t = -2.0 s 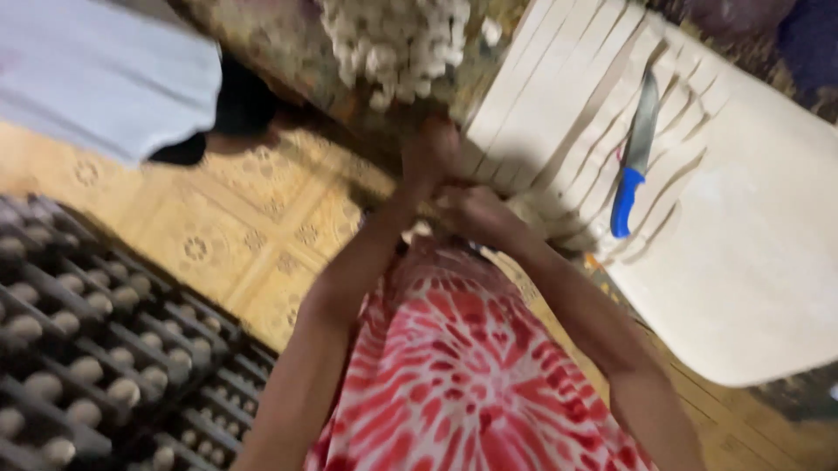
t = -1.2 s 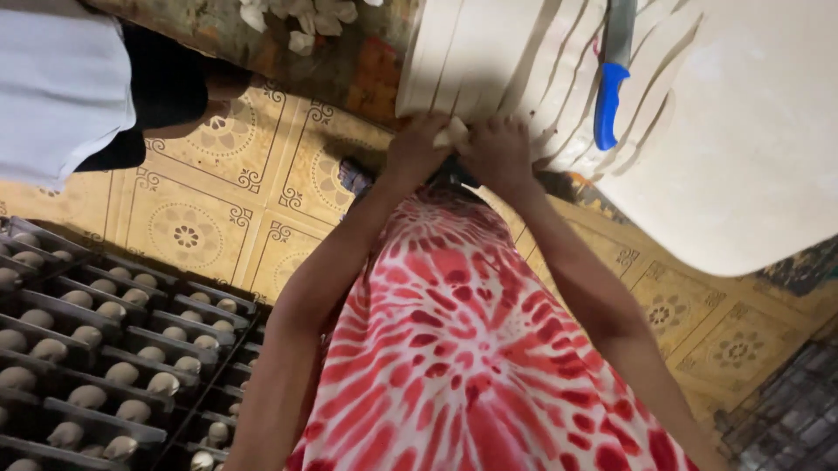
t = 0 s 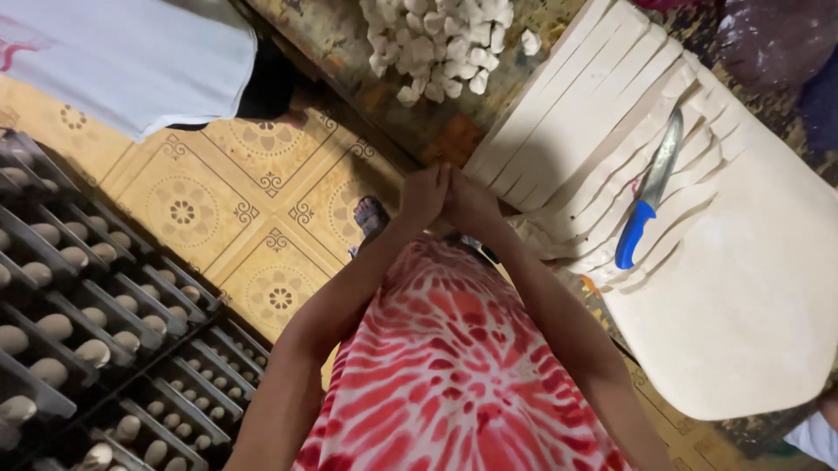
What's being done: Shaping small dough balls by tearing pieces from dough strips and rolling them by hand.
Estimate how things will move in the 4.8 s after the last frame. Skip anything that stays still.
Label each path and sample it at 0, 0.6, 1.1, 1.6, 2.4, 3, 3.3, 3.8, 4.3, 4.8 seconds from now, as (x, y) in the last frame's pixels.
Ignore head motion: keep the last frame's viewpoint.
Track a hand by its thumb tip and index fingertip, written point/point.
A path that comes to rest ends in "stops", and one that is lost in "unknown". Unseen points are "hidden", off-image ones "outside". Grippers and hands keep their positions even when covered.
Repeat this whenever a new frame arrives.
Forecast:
short dough strip: (521, 228) (529, 232) (527, 234) (499, 162) (530, 224) (516, 219) (534, 217) hidden hidden hidden
left hand: (446, 163)/(436, 188) (438, 112)/(418, 77) (450, 163)/(439, 190) (451, 116)/(433, 74) (459, 160)/(448, 175) (464, 178)/(457, 190) (479, 173)/(463, 189) (453, 163)/(458, 150) (508, 278)/(518, 270) (576, 350)/(585, 330)
right hand: (450, 203)/(444, 181) (413, 169)/(415, 154) (449, 205)/(454, 198) (468, 166)/(488, 151) (461, 226)/(465, 215) (471, 214)/(474, 186) (474, 216)/(475, 207) (508, 189)/(500, 212) (563, 277)/(528, 269) (659, 279)/(617, 279)

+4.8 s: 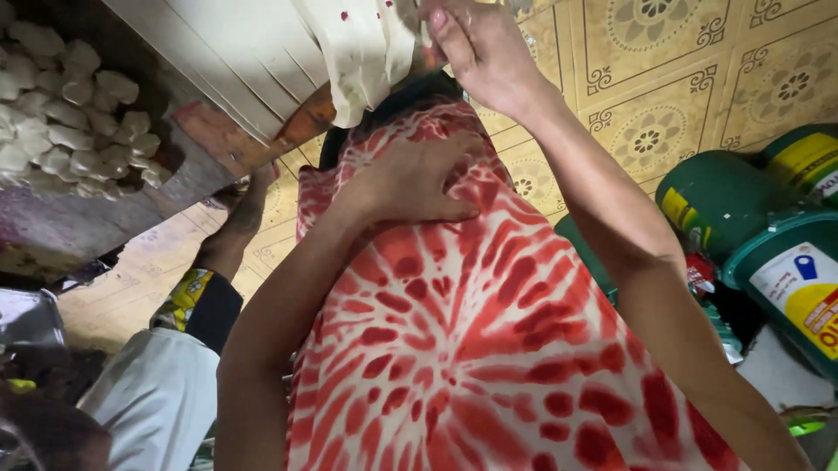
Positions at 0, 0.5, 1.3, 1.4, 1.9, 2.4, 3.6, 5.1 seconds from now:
long dough strip: hidden hidden hidden hidden hidden hidden (301, 50) (156, 40)
left hand: (478, 213)/(484, 145) (442, 249)/(451, 206) (354, 338)/(367, 281) (355, 331)/(366, 273) (361, 326)/(367, 272) (362, 330)/(366, 275) (286, 75)/(268, 68) (191, 120)/(139, 90)
right hand: (437, 15)/(430, 54) (396, 94)/(390, 94) (384, 333)/(400, 322) (383, 328)/(400, 324) (390, 332)/(410, 332) (383, 331)/(404, 334) (332, 68)/(318, 24) unknown

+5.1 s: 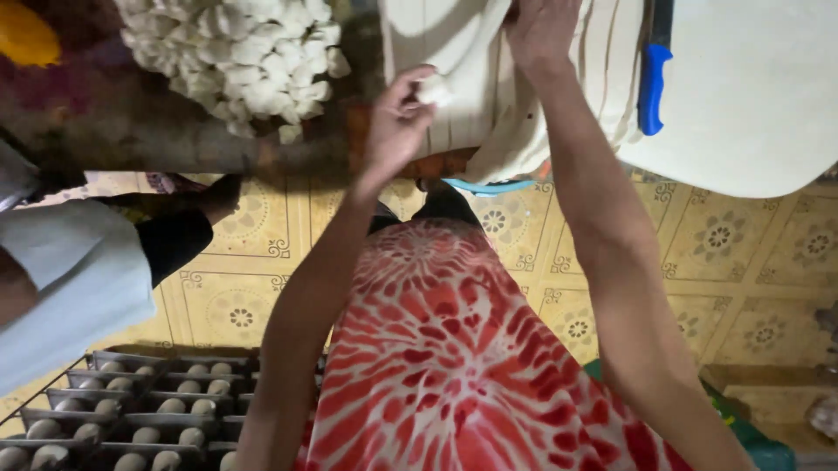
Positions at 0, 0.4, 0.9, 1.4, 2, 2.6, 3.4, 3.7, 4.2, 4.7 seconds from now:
long dough strip: (469, 52) (427, 140) (394, 140) (374, 165) (523, 66) (491, 126) (525, 62) (522, 57) (513, 67) (517, 58)
left hand: (432, 106)/(429, 68) (298, 162)/(283, 144) (315, 162)/(289, 145) (319, 163)/(303, 150) (364, 145)/(364, 148) (339, 94)/(323, 80) (339, 78)/(334, 87) (393, 146)/(387, 149) (337, 84)/(308, 69) (370, 107)/(372, 138)

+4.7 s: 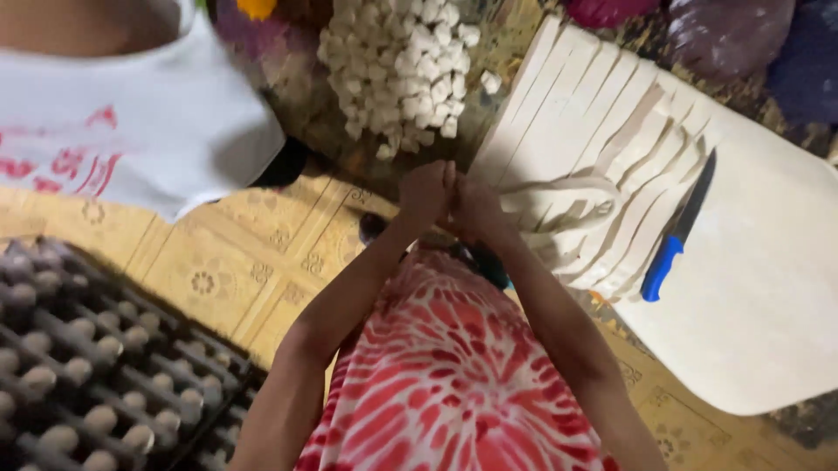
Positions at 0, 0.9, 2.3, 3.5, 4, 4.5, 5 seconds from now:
long dough strip: (576, 190) (589, 191) (578, 196) (561, 198) (552, 199) (550, 200) (544, 202)
left hand: (459, 164)/(443, 186) (458, 134)/(443, 148) (456, 146)/(445, 165) (458, 181)/(452, 172) (442, 111)/(419, 86) (451, 150)/(437, 167) (457, 168)/(452, 168)
right hand: (442, 210)/(453, 183) (455, 196)/(465, 196) (452, 198)/(459, 190) (457, 193)/(447, 156) (437, 181)/(440, 173) (449, 195)/(457, 197) (452, 196)/(450, 165)

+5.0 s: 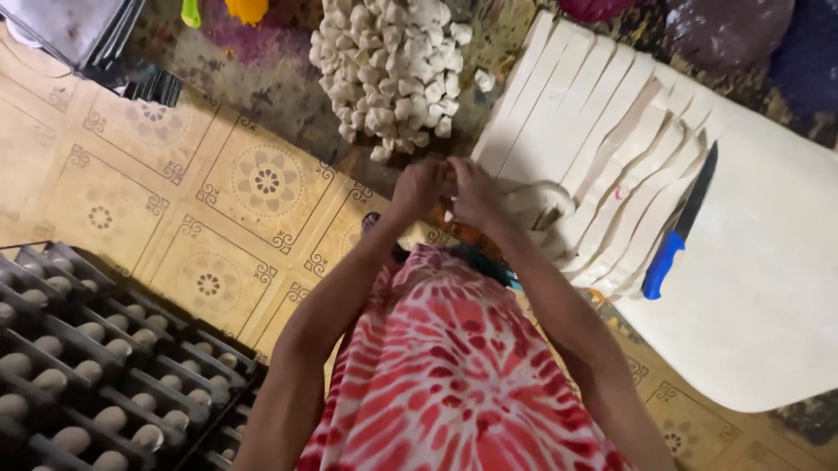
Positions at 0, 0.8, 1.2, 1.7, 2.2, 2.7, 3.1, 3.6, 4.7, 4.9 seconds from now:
long dough strip: (543, 199) (553, 199) (549, 207) (536, 204) (529, 210) (536, 221) (542, 214) (551, 221) (496, 250) (498, 250)
left hand: (453, 166)/(449, 166) (452, 158)/(439, 177) (451, 112)/(430, 90) (446, 139)/(433, 161) (453, 159)/(438, 176) (455, 133)/(438, 104) (464, 151)/(450, 167) (472, 174)/(473, 173) (452, 151)/(444, 172) (462, 122)/(442, 105)
right hand: (449, 195)/(447, 164) (460, 192)/(451, 171) (447, 162)/(467, 165) (450, 200)/(451, 194) (450, 189)/(447, 165) (462, 164)/(467, 139) (456, 187)/(461, 195) (487, 189)/(486, 170) (451, 178)/(461, 179) (461, 178)/(474, 159)

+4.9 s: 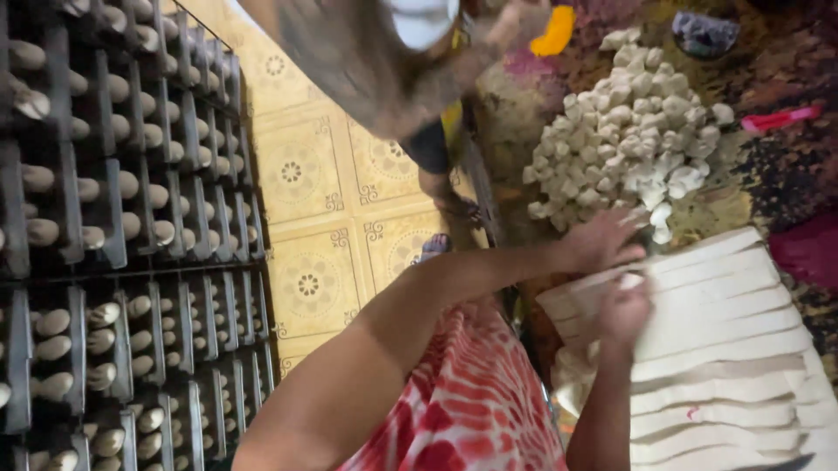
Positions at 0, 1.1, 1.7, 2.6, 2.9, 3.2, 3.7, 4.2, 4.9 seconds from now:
long dough strip: (576, 360) (570, 356) (562, 366) (560, 362) (583, 310) (601, 301) (589, 312) (586, 325) (595, 327)
left hand: (642, 248)/(636, 223) (586, 307)/(585, 290) (591, 302)/(581, 294) (591, 315)/(582, 304) (614, 269)/(611, 268) (605, 305)/(602, 289) (636, 266)/(611, 266) (604, 306)/(588, 303) (598, 328)/(597, 320)
right hand: (601, 284)/(622, 280) (581, 304)/(594, 306) (574, 302)/(596, 296) (555, 301)/(590, 298) (564, 295)/(574, 293) (616, 300)/(614, 286) (582, 309)/(575, 298) (572, 331)/(602, 315) (583, 330)/(608, 322)

